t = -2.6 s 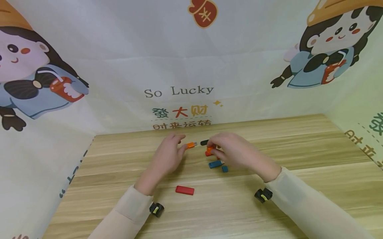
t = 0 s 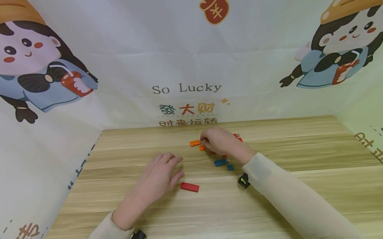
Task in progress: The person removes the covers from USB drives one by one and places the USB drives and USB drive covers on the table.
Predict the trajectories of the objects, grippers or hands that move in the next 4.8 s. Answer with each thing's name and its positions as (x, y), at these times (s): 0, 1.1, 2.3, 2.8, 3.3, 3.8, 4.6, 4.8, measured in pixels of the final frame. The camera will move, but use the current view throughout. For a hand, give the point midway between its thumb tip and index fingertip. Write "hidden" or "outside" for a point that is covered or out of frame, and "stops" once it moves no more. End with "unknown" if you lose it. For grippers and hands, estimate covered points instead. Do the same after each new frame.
dark red USB drive: (188, 187) (189, 187) (189, 186) (191, 177) (195, 166) (201, 159) (210, 149) (210, 148)
dark red USB cap: (196, 189) (197, 189) (196, 186) (198, 176) (202, 166) (208, 158) (219, 148) (219, 148)
left hand: (180, 163) (186, 178) (184, 183) (188, 175) (191, 164) (196, 156) (205, 147) (206, 146)
right hand: (197, 141) (213, 151) (220, 159) (220, 158) (217, 154) (214, 151) (211, 147) (211, 146)

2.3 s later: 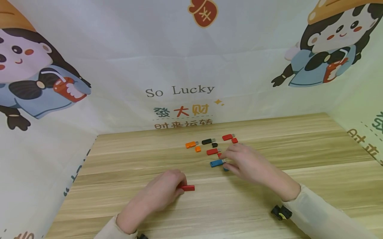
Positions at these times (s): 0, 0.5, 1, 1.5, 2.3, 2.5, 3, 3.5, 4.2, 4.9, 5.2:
dark red USB drive: (185, 188) (187, 178) (190, 168) (196, 160) (205, 150) (205, 149) (207, 147) (208, 147) (211, 148) stops
dark red USB cap: (192, 188) (193, 178) (198, 167) (203, 159) (214, 149) (214, 148) (216, 146) stops
left hand: (180, 185) (183, 177) (186, 166) (191, 158) (200, 149) (201, 147) (204, 145) (205, 145) (207, 147) stops
right hand: (215, 160) (215, 159) (212, 155) (209, 152) (206, 148) (206, 147) (207, 146) (208, 144) (208, 147) stops

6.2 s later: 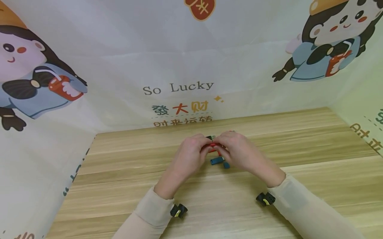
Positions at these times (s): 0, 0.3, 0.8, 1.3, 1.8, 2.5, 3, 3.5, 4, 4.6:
dark red USB drive: (211, 145) (212, 145) (211, 146) (211, 145) (210, 146) (207, 147) (201, 147) (195, 147) (195, 148) (196, 152)
dark red USB cap: (217, 145) (218, 145) (217, 145) (218, 145) (218, 145) (218, 145) (221, 146) (226, 149) (230, 152) (232, 156)
left hand: (207, 145) (208, 145) (209, 145) (208, 145) (206, 145) (205, 146) (199, 146) (194, 146) (191, 147) (190, 149)
right hand: (207, 144) (207, 145) (208, 145) (208, 145) (208, 145) (208, 146) (212, 147) (215, 149) (219, 152) (221, 155)

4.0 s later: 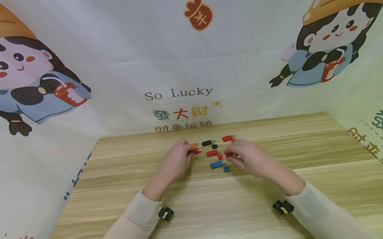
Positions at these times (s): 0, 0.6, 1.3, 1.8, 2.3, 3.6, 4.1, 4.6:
dark red USB cap: (229, 155) (231, 159) (231, 162) (231, 163) (231, 163) (218, 159) (210, 158) (204, 159)
left hand: (191, 150) (190, 153) (192, 154) (192, 155) (192, 155) (188, 153) (183, 152) (177, 155)
right hand: (218, 155) (220, 158) (221, 161) (222, 162) (221, 162) (210, 160) (202, 157) (198, 158)

